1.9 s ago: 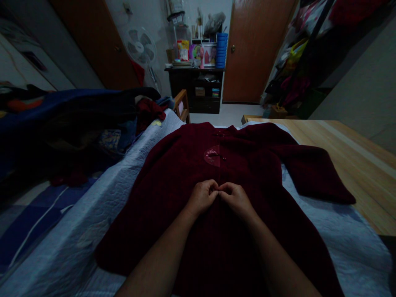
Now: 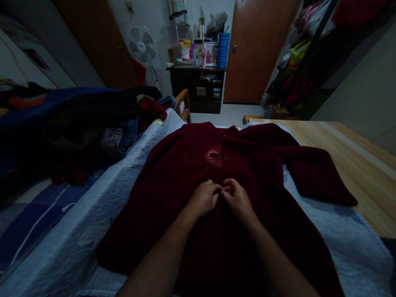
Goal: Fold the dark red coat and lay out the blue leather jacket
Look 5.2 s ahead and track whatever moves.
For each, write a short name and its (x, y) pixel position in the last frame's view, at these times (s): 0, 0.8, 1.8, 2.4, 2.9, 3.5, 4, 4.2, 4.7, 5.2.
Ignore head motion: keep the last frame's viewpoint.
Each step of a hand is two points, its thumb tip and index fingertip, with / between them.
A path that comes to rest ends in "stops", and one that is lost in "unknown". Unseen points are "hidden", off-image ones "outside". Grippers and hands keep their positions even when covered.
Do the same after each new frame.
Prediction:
right hand: (222, 192)/(222, 184) (222, 193)/(219, 189) (221, 192)/(218, 190) (221, 192)/(219, 190) (222, 191)/(217, 190) (220, 193)/(215, 191) (223, 193)/(217, 190) (222, 193)/(217, 190) (222, 193)/(219, 188) (225, 193)/(220, 193)

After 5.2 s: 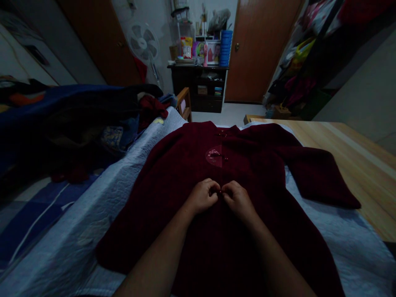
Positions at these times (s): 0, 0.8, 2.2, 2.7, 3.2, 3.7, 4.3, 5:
dark red coat: (220, 203) (221, 197) (220, 192) stops
left hand: (216, 195)/(222, 193) (221, 175)/(223, 173) (217, 155)/(219, 154) (219, 155)/(221, 155) stops
right hand: (226, 194)/(221, 193) (233, 157)/(228, 155) (225, 155)/(223, 151) (224, 156)/(222, 154) stops

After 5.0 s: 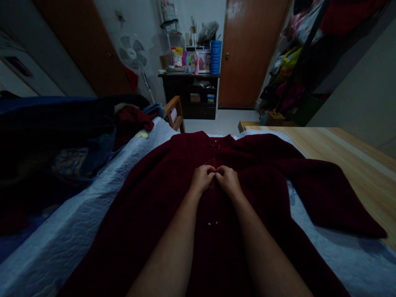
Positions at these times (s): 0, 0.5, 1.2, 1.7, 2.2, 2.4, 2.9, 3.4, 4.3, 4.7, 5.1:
dark red coat: (215, 218) (215, 218) (215, 218) (216, 218) (215, 218) (215, 218) (216, 217) (216, 216) (215, 213) stops
left hand: (213, 174)/(217, 172) (213, 175)/(217, 173) (213, 172)/(216, 173) (213, 172)/(217, 171) (212, 171)/(217, 172) (212, 172)/(216, 172) (215, 176)/(218, 174) (214, 173)/(218, 173) (217, 156)/(216, 148) (212, 154)/(215, 146) (209, 156)/(213, 146)
right hand: (217, 174)/(214, 172) (217, 174)/(214, 173) (217, 174)/(214, 172) (218, 173)/(216, 171) (218, 174)/(216, 171) (218, 175)/(216, 170) (219, 174)/(217, 172) (225, 166)/(223, 166) (223, 153)/(220, 146) (220, 150)/(218, 148) (218, 149)/(217, 148)

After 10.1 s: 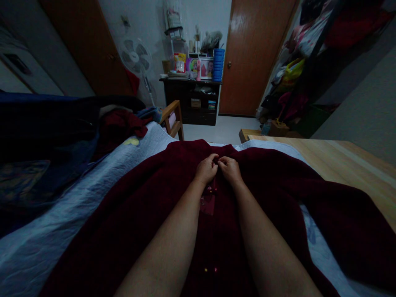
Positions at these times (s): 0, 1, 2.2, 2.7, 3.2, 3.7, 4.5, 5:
dark red coat: (214, 238) (215, 236) (214, 260) outside outside outside outside outside
left hand: (215, 166)/(219, 157) (221, 170)/(219, 158) (223, 215)/(215, 189) (216, 193)/(213, 188) (199, 217)/(192, 216) (176, 205)/(172, 186) outside/(210, 296) (163, 235)/(166, 215)
right hand: (219, 162)/(217, 163) (236, 161)/(240, 152) (304, 160)/(298, 160) (242, 193)/(237, 188) outside/(174, 296) outside/(265, 287) outside (277, 242)/(290, 275)

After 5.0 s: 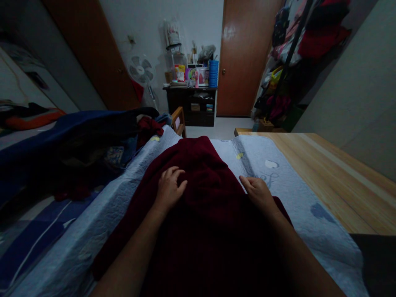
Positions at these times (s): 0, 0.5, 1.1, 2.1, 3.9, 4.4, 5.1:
dark red coat: (203, 221) (205, 219) (205, 217) (197, 216) (210, 194) (209, 190) (199, 199)
left hand: (185, 181)/(185, 173) (167, 174)/(167, 158) (177, 170)/(184, 164) (195, 166)/(189, 162) unknown
right hand: (240, 177)/(246, 190) (275, 175)/(272, 177) (228, 190)/(231, 179) (204, 195)/(199, 175) (188, 163)/(194, 146) (232, 163)/(230, 161) (227, 171)/(224, 166)

